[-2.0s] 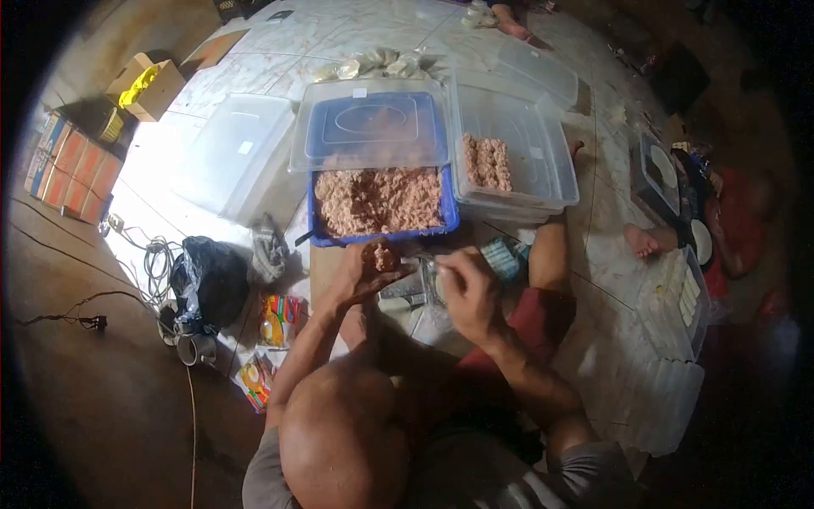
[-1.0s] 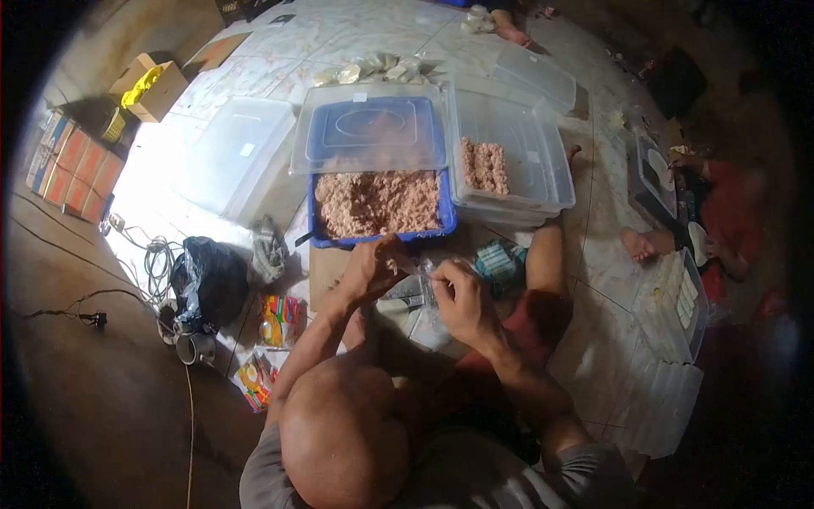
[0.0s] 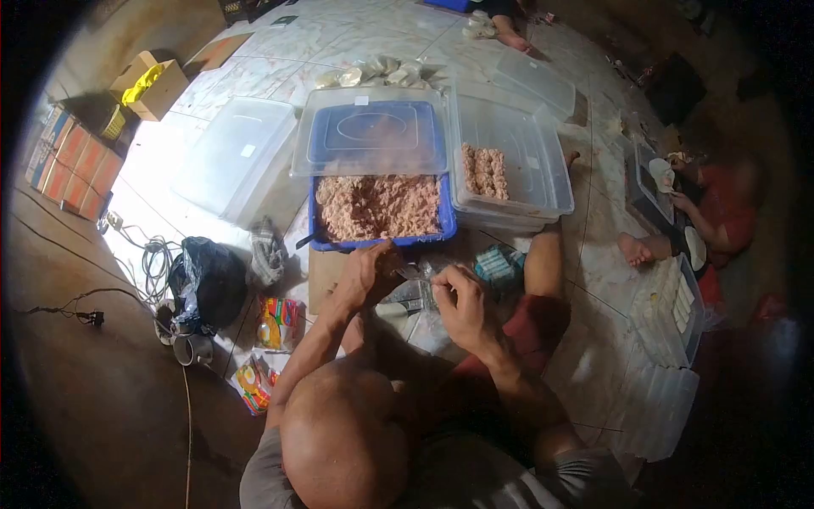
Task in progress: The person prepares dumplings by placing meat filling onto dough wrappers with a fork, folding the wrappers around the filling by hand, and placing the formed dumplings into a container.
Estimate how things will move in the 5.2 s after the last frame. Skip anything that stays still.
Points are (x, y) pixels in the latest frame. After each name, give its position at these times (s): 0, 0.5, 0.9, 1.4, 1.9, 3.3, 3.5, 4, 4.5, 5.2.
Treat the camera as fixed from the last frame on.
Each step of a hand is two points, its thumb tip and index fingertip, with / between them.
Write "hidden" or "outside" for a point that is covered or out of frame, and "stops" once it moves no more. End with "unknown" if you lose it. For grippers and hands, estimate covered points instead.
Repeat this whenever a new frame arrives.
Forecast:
metal fork: (427, 280) (431, 265) (427, 280) (414, 207) (414, 207) (390, 193) (396, 189) (429, 207) (444, 221) (458, 239)
meat dumpling in dough wrapper: (390, 267) (380, 271) (393, 266) (409, 245) (521, 194) stops
meat dumpling in dough wrapper: hidden hidden hidden hidden hidden hidden hidden (460, 282) (417, 297) (433, 296)
left hand: (398, 269)/(388, 249) (403, 294)/(397, 267) (408, 285)/(402, 255) (397, 262)/(398, 232) (442, 298)/(437, 284) (438, 296)/(433, 291) (441, 294)/(432, 288) (455, 296)/(439, 278) (425, 304)/(433, 294) (435, 298)/(443, 290)
right hand: (440, 283)/(441, 283) (445, 284)/(445, 283) (439, 285)/(439, 284) (403, 254)/(407, 242) (509, 166)/(515, 191) (383, 217)/(387, 217) (390, 200)/(392, 202) (436, 202)/(441, 207) (453, 231)/(451, 224) (467, 251)/(468, 246)

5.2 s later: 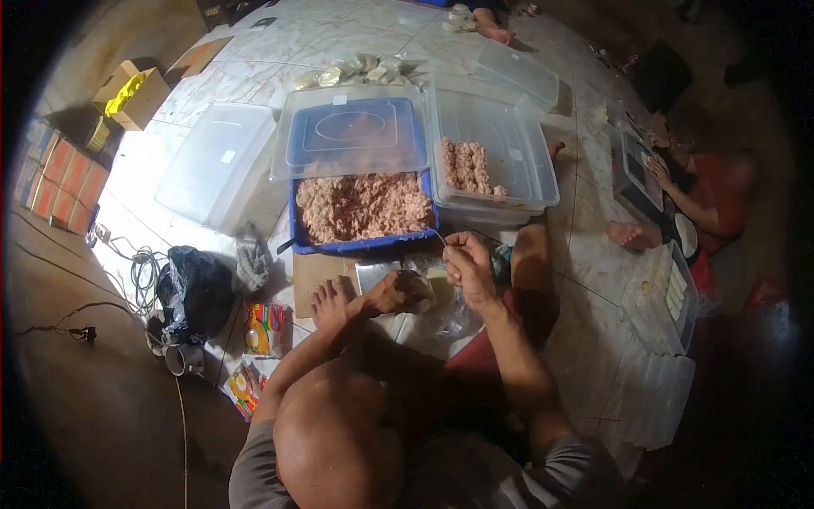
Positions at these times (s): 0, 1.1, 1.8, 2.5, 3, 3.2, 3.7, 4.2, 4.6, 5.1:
metal fork: (439, 237) (431, 264) (391, 264) (403, 249) (413, 207) (420, 214) (412, 231) (417, 254) (415, 262) (404, 276)
meat dumpling in dough wrapper: (418, 294) (379, 257) (365, 252) (378, 262) (367, 239) (352, 245) (358, 249) (382, 268) (381, 272) (366, 251)
left hand: (421, 297)/(428, 288) (373, 279)/(366, 250) (311, 226)/(368, 221) (329, 216)/(396, 231) (319, 207)/(370, 216) (310, 212)/(361, 213) (312, 217)/(374, 222) (348, 218)/(407, 248) (351, 225)/(407, 252) (332, 219)/(382, 221)
right hand: (449, 248)/(450, 243) (444, 280)/(443, 275) (409, 280)/(404, 278) (425, 259)/(425, 255) (427, 216)/(428, 214) (432, 221)/(434, 217) (436, 229)/(435, 223) (435, 248)/(434, 247) (425, 260)/(428, 258) (418, 280)/(422, 280)

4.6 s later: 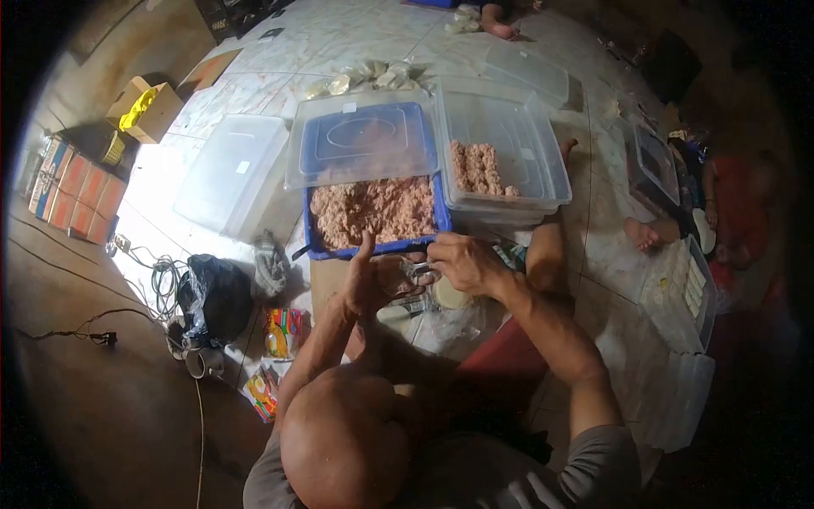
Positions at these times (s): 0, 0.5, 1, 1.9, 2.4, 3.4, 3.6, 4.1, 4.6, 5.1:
metal fork: (425, 266) (414, 280) (427, 265) (446, 264) (438, 271) (438, 292) (433, 293) (428, 291) (428, 283) (417, 248)
meat dumpling in dough wrapper: (393, 276) (378, 256) (405, 276) (386, 247) (383, 248) (390, 256) (394, 261) (378, 266) (375, 262) (382, 280)
left hand: (362, 230)/(419, 256) (343, 225)/(393, 226) (381, 232)/(412, 237) (408, 263)/(398, 251) (418, 272)/(397, 245) (414, 280)/(399, 244) (422, 288)/(409, 254) (409, 290)/(394, 247) (395, 281)/(380, 261) (398, 304)/(389, 278)
right hand: (435, 264)/(438, 261) (428, 283)/(432, 283) (416, 271)/(414, 268) (453, 276)/(449, 268) (445, 285)/(442, 281) (441, 312)/(435, 314) (432, 311)/(427, 314) (434, 306)/(428, 305) (452, 294)/(449, 287) (427, 256)/(427, 258)

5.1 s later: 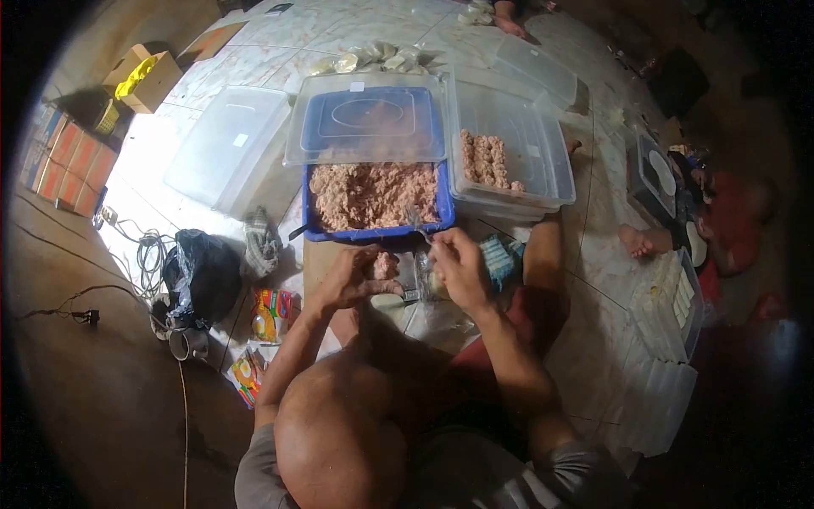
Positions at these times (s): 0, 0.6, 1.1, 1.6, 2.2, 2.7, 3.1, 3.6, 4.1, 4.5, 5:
metal fork: (425, 235) (435, 259) (441, 256) (432, 250) (432, 274) (428, 260) (434, 250) (406, 202) (406, 202) (406, 202) (396, 171)
meat dumpling in dough wrapper: (384, 266) (392, 256) (391, 246) (385, 247) (391, 263) (394, 258) (381, 244) (448, 215) (517, 175) stops
left hand: (400, 292)/(390, 265) (405, 272)/(394, 247) (415, 269)/(404, 242) (406, 259)/(383, 248) (412, 272)/(398, 242) (409, 274)/(403, 248) (407, 257)/(391, 225) (410, 249)/(401, 207) (441, 292)/(443, 278) (428, 294)/(437, 287) (404, 286)/(382, 269)
right hand: (433, 244)/(432, 246) (456, 276)/(455, 270) (464, 264)/(463, 260) (441, 260)/(445, 260) (450, 281)/(452, 278) (445, 271)/(446, 271) (449, 256)/(451, 257) (440, 221)/(445, 201) (506, 159)/(510, 167) (450, 155)/(451, 148) (403, 174)/(395, 168)

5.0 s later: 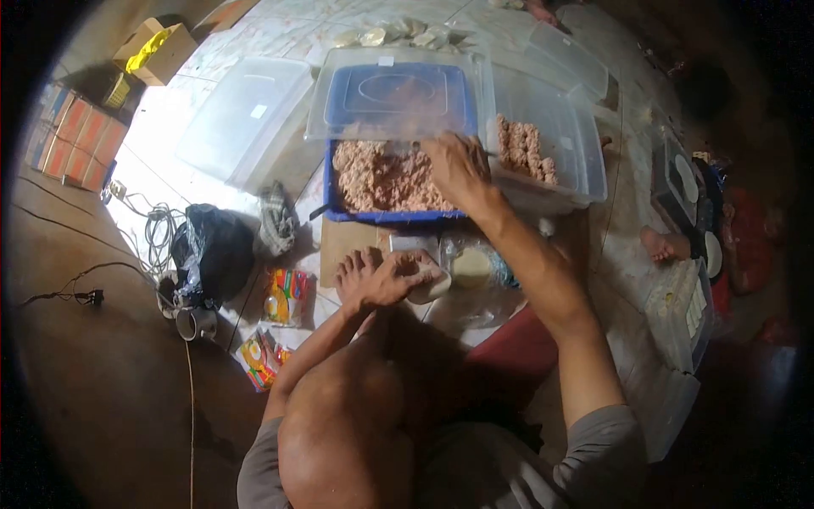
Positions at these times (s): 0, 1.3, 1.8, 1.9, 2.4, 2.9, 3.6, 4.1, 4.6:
metal fork: (430, 153) (453, 143) (443, 213) (435, 222) (470, 198) (455, 227) (454, 283) (450, 253) (458, 263)
meat dumpling in dough wrapper: (429, 282) (414, 259) (418, 193) (411, 203) (413, 211) (421, 232) (393, 273) (429, 274) (404, 225)
left hand: (430, 275)/(406, 254) (407, 235)/(423, 244) (347, 173)/(420, 162) (351, 176)/(421, 166) (370, 169)/(430, 187) (378, 182)/(446, 211) (356, 241)/(406, 255) (399, 218)/(431, 225) (440, 228)/(431, 224)
right hand: (437, 156)/(428, 149) (449, 171)/(448, 174) (454, 236)/(447, 214) (447, 245)/(440, 221) (487, 214)/(481, 201) (487, 234)/(471, 229) (470, 295)/(464, 283) (443, 274)/(440, 271) (466, 270)/(455, 259)

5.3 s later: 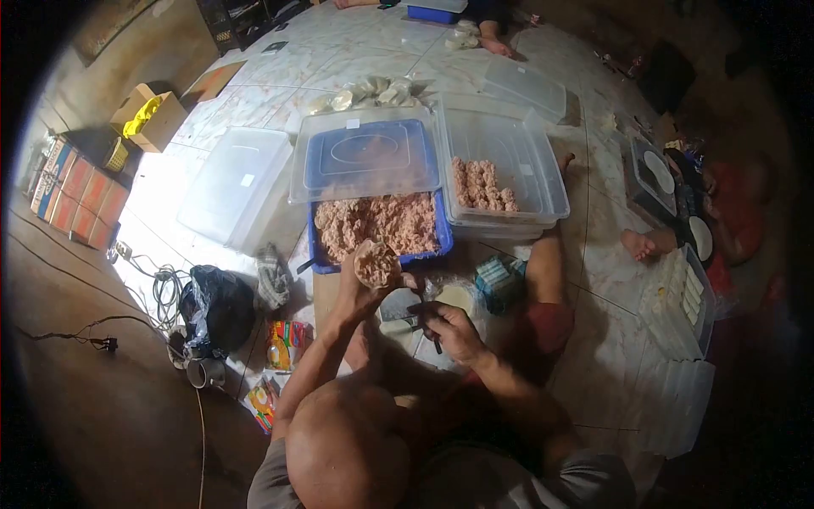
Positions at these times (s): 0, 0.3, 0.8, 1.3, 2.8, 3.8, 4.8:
metal fork: (427, 322) (439, 289) (429, 313) (440, 314) (441, 296) (431, 295) (414, 232)
meat dumpling in dough wrapper: (375, 265) (380, 266) (397, 277) (379, 259) (401, 271) (396, 281) (435, 242)
left hand: (418, 278)/(392, 266) (414, 286)/(391, 267) (421, 295)/(409, 264) (414, 285)/(393, 244) (426, 283)/(411, 269) (416, 287)/(406, 272) (404, 282)/(405, 240)
right hand: (426, 323)/(412, 313) (445, 300)/(439, 296) (421, 317)/(412, 312) (441, 325)/(430, 329) (455, 300)/(452, 296) (446, 302)/(444, 299) (424, 247)/(430, 232)

